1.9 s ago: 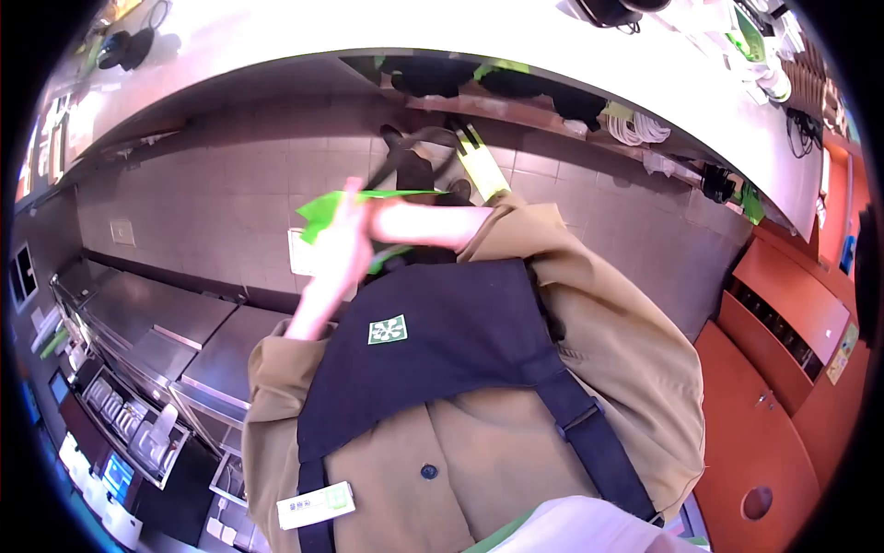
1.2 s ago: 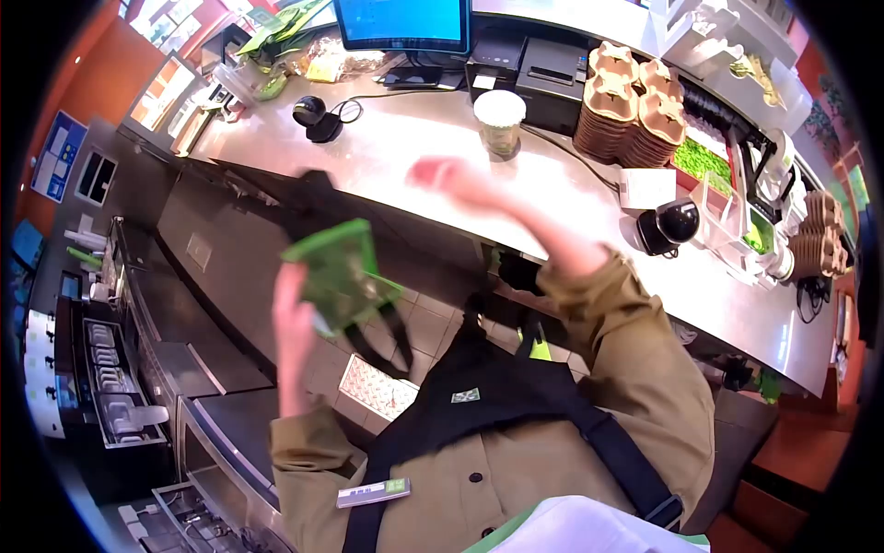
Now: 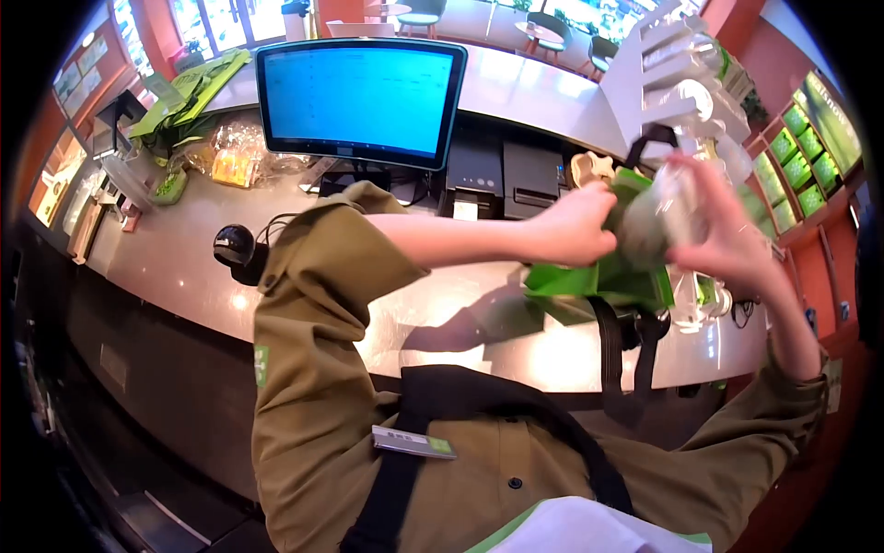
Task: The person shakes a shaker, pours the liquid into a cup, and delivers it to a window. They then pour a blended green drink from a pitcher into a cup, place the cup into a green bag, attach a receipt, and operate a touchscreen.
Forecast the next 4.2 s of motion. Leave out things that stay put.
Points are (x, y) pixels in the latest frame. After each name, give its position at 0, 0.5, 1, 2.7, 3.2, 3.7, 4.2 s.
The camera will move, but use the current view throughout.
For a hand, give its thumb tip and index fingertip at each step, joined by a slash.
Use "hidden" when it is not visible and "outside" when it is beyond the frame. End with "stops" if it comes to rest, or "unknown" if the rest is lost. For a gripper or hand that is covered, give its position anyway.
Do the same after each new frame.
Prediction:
green tote bag with black handles: (608, 256) (599, 265) (593, 260) (627, 231) (623, 258) (628, 262) (599, 282)
drink cup with white lid: (660, 217) (647, 280) hidden (618, 248) hidden hidden hidden
green wrapped straw: hidden hidden hidden (740, 79) (639, 198) hidden hidden
left hand: (602, 239)/(608, 204) (631, 244)/(629, 223) (611, 234)/(610, 202) (612, 197)/(617, 179) (610, 197)/(616, 184) (617, 207)/(618, 203) (610, 202)/(609, 198)
right hand: (680, 251)/(675, 157) (639, 302)/(612, 247) (562, 303)/(555, 283) unknown

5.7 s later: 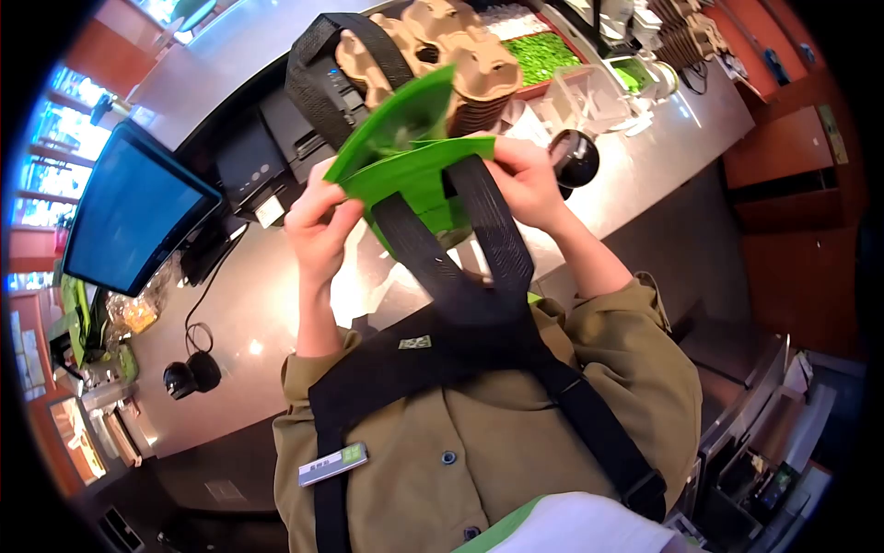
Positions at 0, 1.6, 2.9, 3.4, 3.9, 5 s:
green tote bag with black handles: (412, 166) (402, 202) stops
flat folded green bag: hidden (618, 314) (606, 304) (573, 248) hidden hidden
left hand: (361, 204)/(357, 180) (482, 302)/(454, 286) (518, 326)/(520, 319) (592, 327)/(592, 320) (678, 127)/(676, 123) (695, 54)/(687, 61)
right hand: (471, 165)/(453, 145) (719, 230)/(726, 220) (609, 310)/(613, 305) (606, 218)/(606, 213) (680, 74)/(681, 70) (686, 62)/(689, 51)

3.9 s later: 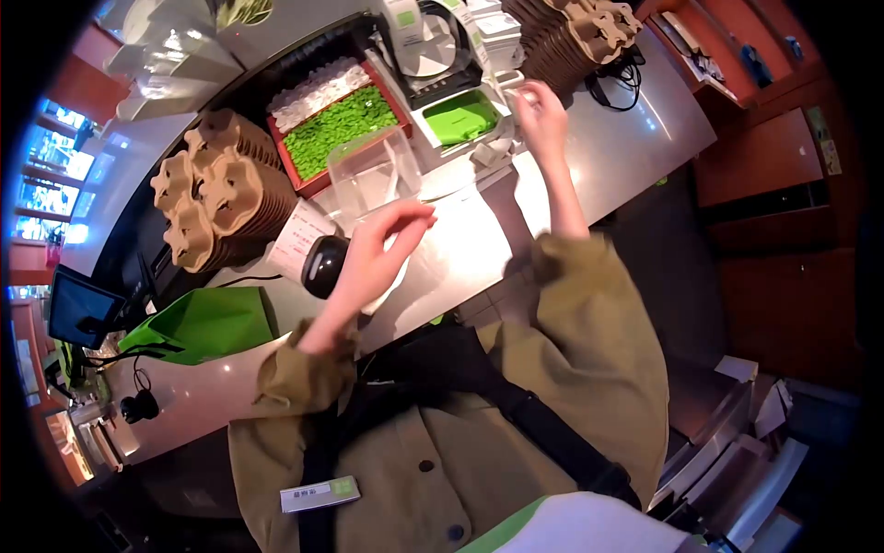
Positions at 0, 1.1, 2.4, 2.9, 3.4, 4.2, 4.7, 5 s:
green tote bag with black handles: (200, 326) (200, 326) (200, 326) (200, 326) (200, 326) (169, 314) (76, 225) (109, 139)
white paper receipt: (298, 241) (298, 241) (279, 202) (245, 293) (211, 370) (178, 381) (72, 248) (86, 152)
white and green seal sticker: hidden (484, 94) (352, 103) (205, 242) (165, 345) (126, 358) hidden (67, 121)
left hand: (418, 223)/(427, 213) (484, 74)/(497, 84) (258, 219)/(257, 182) (225, 319)/(169, 291) (168, 377)/(165, 369) (146, 351)/(96, 353) (93, 366)/(89, 362) (90, 350)/(77, 343)
right hand: (517, 102)/(523, 94) (483, 90)/(480, 70) (390, 168)/(377, 95) (276, 336)/(210, 279) (164, 369)/(125, 331) (127, 335)/(121, 317) unknown

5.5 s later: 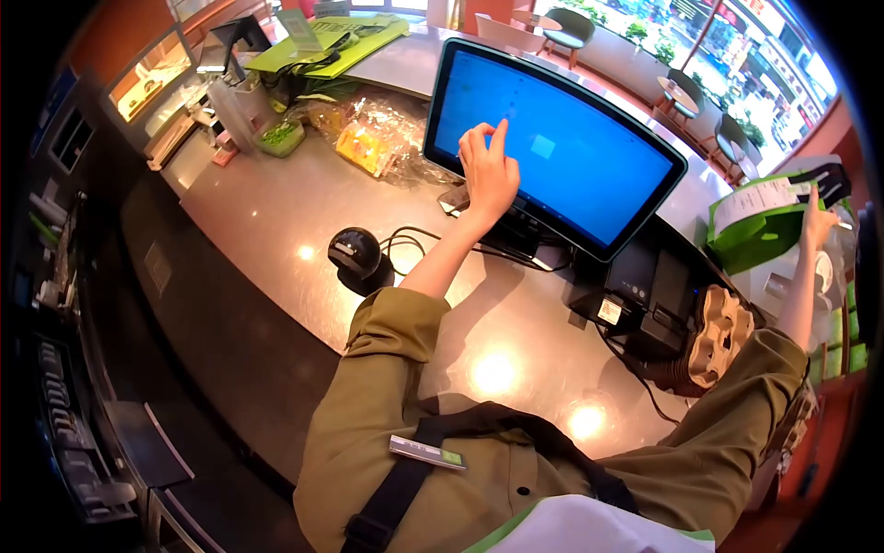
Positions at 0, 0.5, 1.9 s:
left hand: (507, 159)/(506, 125) (609, 185)/(606, 186) (310, 304)/(288, 309)
right hand: (812, 183)/(832, 212) (815, 218)/(829, 231) (546, 225)/(557, 219)

